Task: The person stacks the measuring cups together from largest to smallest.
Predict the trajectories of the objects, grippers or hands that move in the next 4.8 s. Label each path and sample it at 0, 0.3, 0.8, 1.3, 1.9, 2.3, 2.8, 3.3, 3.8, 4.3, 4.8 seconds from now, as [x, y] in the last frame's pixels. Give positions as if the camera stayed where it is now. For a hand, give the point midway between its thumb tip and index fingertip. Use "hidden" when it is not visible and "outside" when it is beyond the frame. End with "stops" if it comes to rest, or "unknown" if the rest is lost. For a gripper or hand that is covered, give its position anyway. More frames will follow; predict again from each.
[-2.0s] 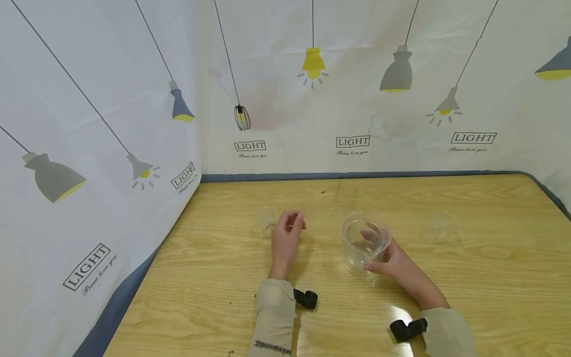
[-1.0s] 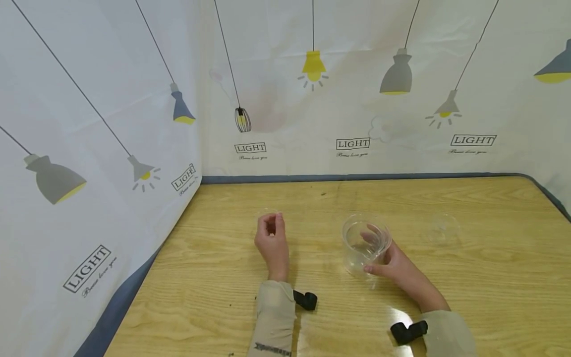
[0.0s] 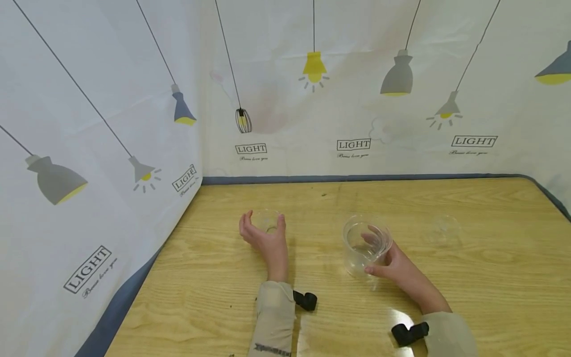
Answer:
small clear plastic measuring cup: [269, 222] [269, 222] [269, 222] [269, 222] [269, 222] [270, 221] [273, 220] [276, 219] [279, 218] [283, 217] [286, 217]
left hand: [268, 210] [269, 211] [270, 210] [270, 211] [271, 212] [271, 212] [275, 210] [277, 209] [279, 210] [282, 210] [285, 210]

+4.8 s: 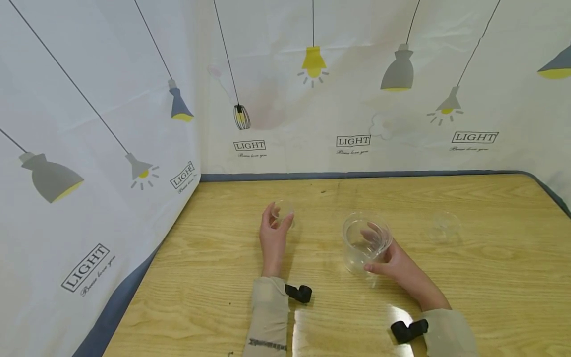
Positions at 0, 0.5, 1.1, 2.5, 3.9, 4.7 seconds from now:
small clear plastic measuring cup: [285, 214] [292, 216] [307, 217] [316, 209] [324, 210] [328, 209]
left hand: [284, 207] [293, 208] [307, 209] [317, 201] [325, 201] [327, 201]

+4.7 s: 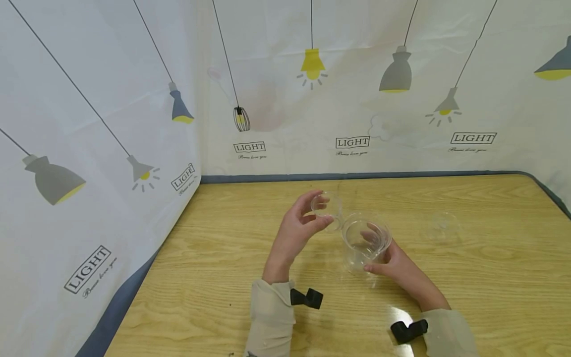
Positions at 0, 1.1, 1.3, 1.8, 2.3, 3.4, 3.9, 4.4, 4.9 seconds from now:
small clear plastic measuring cup: [327, 210] [332, 211] [335, 211] [339, 212] [343, 213] [353, 219] [355, 222] stops
left hand: [326, 202] [331, 203] [334, 203] [337, 204] [341, 204] [351, 211] [352, 213] stops

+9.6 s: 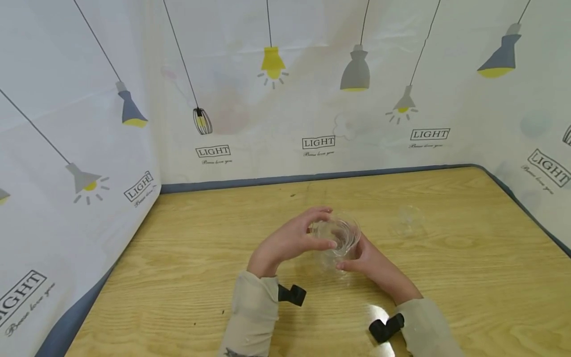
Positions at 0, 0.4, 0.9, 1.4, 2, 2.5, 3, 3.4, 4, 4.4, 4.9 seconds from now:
left hand: [334, 229] [334, 231] [333, 230] [332, 228] [332, 228] [333, 231] [334, 228] [330, 220] [323, 221] [313, 222] [316, 227]

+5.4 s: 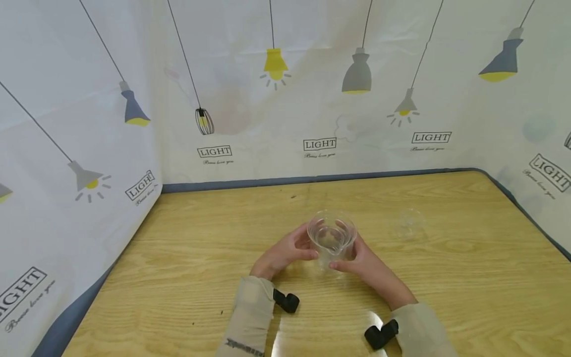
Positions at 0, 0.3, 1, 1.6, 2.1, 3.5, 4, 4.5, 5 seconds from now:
right hand: [332, 238] [331, 238] [332, 238] [339, 236] [359, 228] [424, 214] [432, 214] [428, 216] [420, 215]

